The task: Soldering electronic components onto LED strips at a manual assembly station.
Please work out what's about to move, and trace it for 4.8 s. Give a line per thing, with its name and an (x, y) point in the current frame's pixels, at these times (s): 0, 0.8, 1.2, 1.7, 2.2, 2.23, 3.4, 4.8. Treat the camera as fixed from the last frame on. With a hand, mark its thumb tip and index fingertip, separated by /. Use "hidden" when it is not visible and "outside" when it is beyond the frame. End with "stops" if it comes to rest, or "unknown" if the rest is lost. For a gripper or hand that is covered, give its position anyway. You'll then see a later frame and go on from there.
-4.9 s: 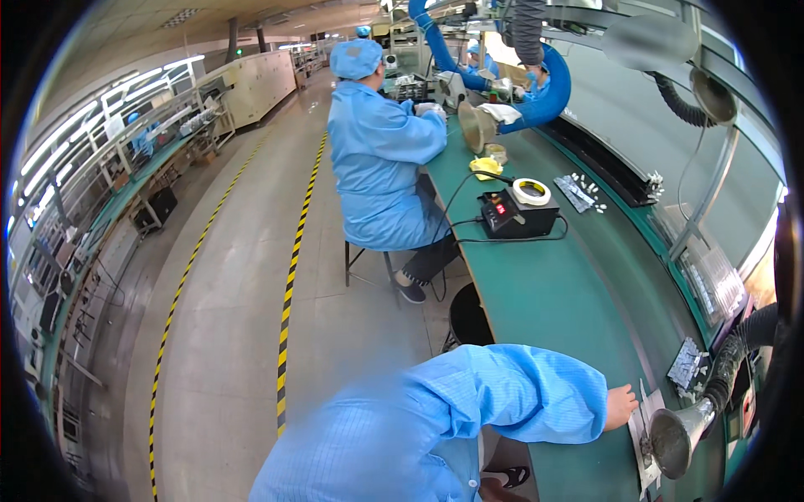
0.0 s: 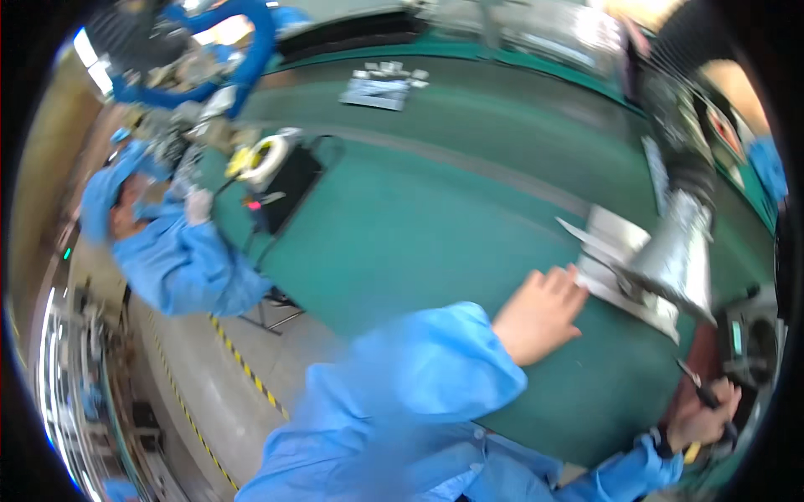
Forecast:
black soldering iron: (708, 397) (702, 409) (703, 405) (710, 383) (714, 350) (711, 350) (681, 353) (702, 330)
right hand: (734, 390)/(717, 408) (732, 402)/(711, 416) (733, 397)/(712, 412) (737, 392)/(717, 388) (711, 346)/(718, 329) (708, 345)/(716, 328) (683, 336)/(686, 328) (692, 328)/(697, 318)

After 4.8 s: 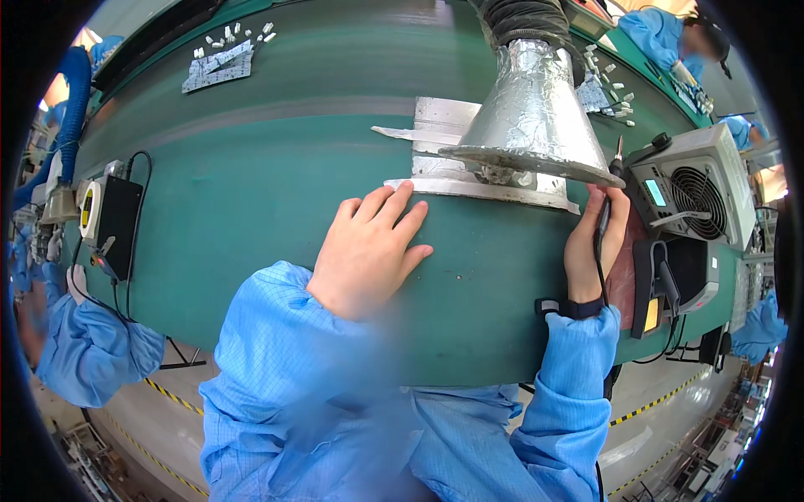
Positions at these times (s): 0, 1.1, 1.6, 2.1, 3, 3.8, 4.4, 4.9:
black soldering iron: (611, 191) (621, 189) (635, 207) (631, 206) (643, 191) (650, 206) (649, 204) (643, 203)
bunch of wired LED strips: (219, 68) (219, 68) (219, 68) (219, 68) (250, 59) (281, 39) (258, 53) (304, 234)
right hand: (595, 191)/(598, 179) (609, 184)/(618, 163) (624, 201)/(630, 184) (619, 202)/(625, 183) (627, 210)/(635, 188) (631, 218)/(641, 194) (624, 215)/(635, 191) (624, 212)/(635, 189)

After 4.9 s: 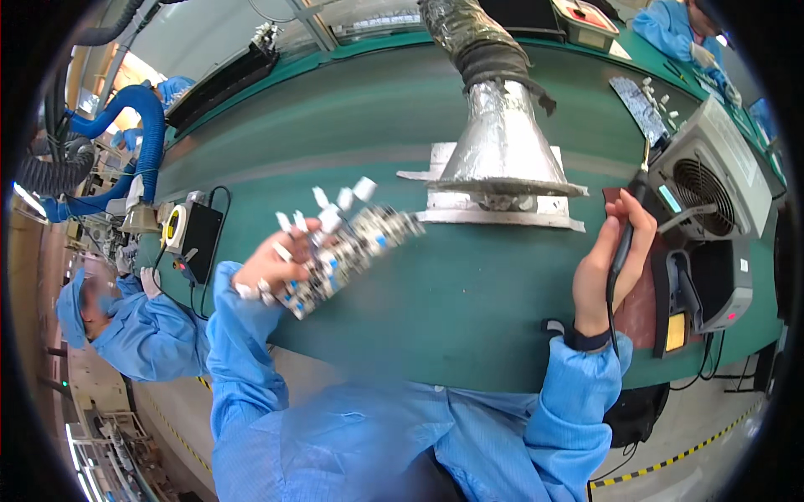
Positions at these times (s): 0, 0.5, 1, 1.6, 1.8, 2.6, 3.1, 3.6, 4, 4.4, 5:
black soldering iron: (632, 207) (635, 212) (643, 212) (681, 266) (658, 273) (535, 292) (501, 300) (495, 298) (492, 296) (539, 292) (548, 280)
bunch of wired LED strips: (345, 255) (486, 307) (474, 312) stops
white LED strip with connectors: hidden hidden (462, 287) (476, 264) (471, 273) (478, 252) stops
left hand: (306, 274)/(324, 222) (442, 335)/(493, 304) (419, 303)/(425, 275) (450, 286)/(457, 264) (441, 290)/(452, 270) (450, 270)/(460, 244) stops
right hand: (614, 221)/(621, 194) (617, 217)/(625, 193) (634, 217)/(640, 198) (707, 275)/(695, 265) (693, 268)/(675, 279) (564, 281)/(562, 294) (516, 293)/(524, 301) (507, 290)/(518, 299) (501, 289)/(514, 296) (565, 280)/(562, 297) (567, 259)/(566, 283)

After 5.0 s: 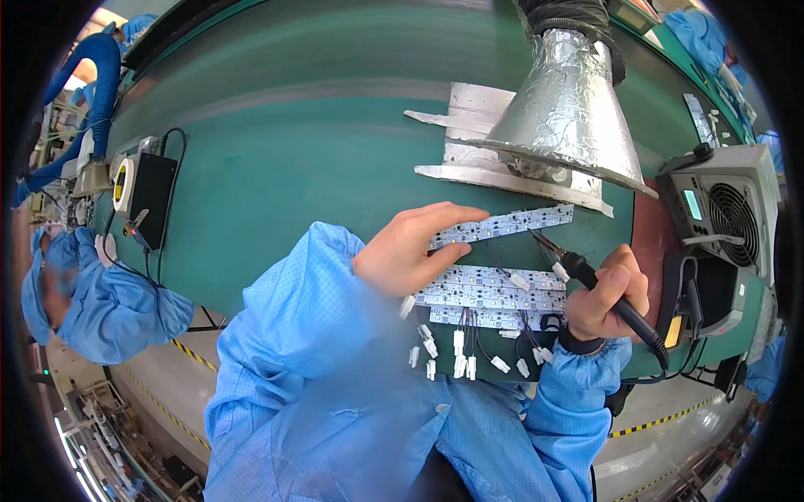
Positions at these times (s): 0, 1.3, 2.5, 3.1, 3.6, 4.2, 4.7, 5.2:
black soldering iron: (589, 277) (627, 261) (656, 258) (654, 255) (658, 250) (662, 258) (664, 264) (668, 273)
white LED strip with connectors: (501, 226) (501, 223) (482, 212) (345, 130) (340, 135) (342, 137) (337, 141) (337, 141)
left hand: (464, 249)/(483, 215) (460, 246)/(476, 215) (446, 230)/(460, 199) (330, 171)/(326, 145) (326, 171)/(320, 155) (338, 172)/(336, 159) (411, 244)/(417, 217) (450, 293)/(459, 264)
right hand: (618, 262)/(605, 282) (655, 240)/(635, 261) (687, 246)/(662, 258) (679, 234)/(653, 248) (682, 230)/(656, 244) (693, 243)/(666, 251) (695, 255)/(669, 262) (702, 267)/(676, 275)

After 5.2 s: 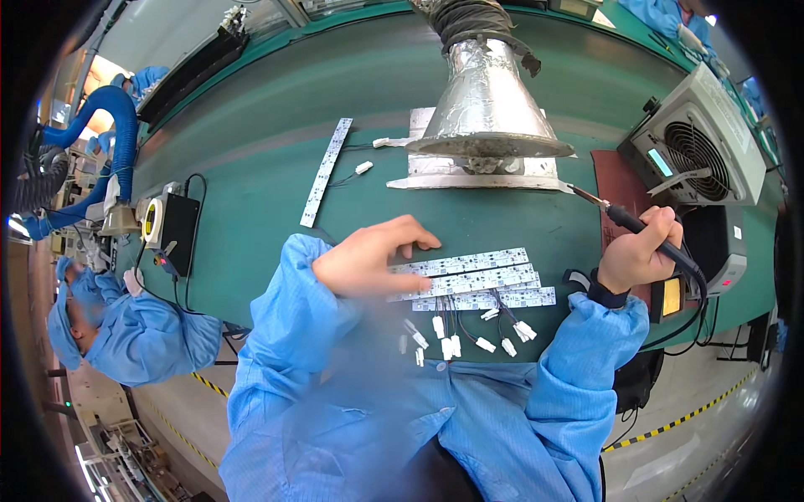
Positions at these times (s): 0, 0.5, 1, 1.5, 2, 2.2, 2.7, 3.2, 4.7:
black soldering iron: (634, 226) (630, 223) (638, 223) (629, 228) (575, 256) (504, 276) (483, 268) (483, 267) (542, 239)
white LED strip with connectors: (465, 281) (463, 284) (465, 249) (458, 239) (459, 219) stops
left hand: (424, 282)/(432, 258) (422, 305)/(437, 271) (423, 274)/(436, 245) (423, 260)/(437, 236) (427, 249)/(437, 213) (429, 251)/(440, 216) stops
right hand: (668, 208)/(644, 226) (664, 205)/(642, 224) (671, 209)/(650, 227) (665, 213)/(645, 239) (615, 241)/(599, 267) (525, 263)/(529, 274) (491, 255)/(504, 267) (490, 253)/(502, 265) (561, 212)/(558, 240)

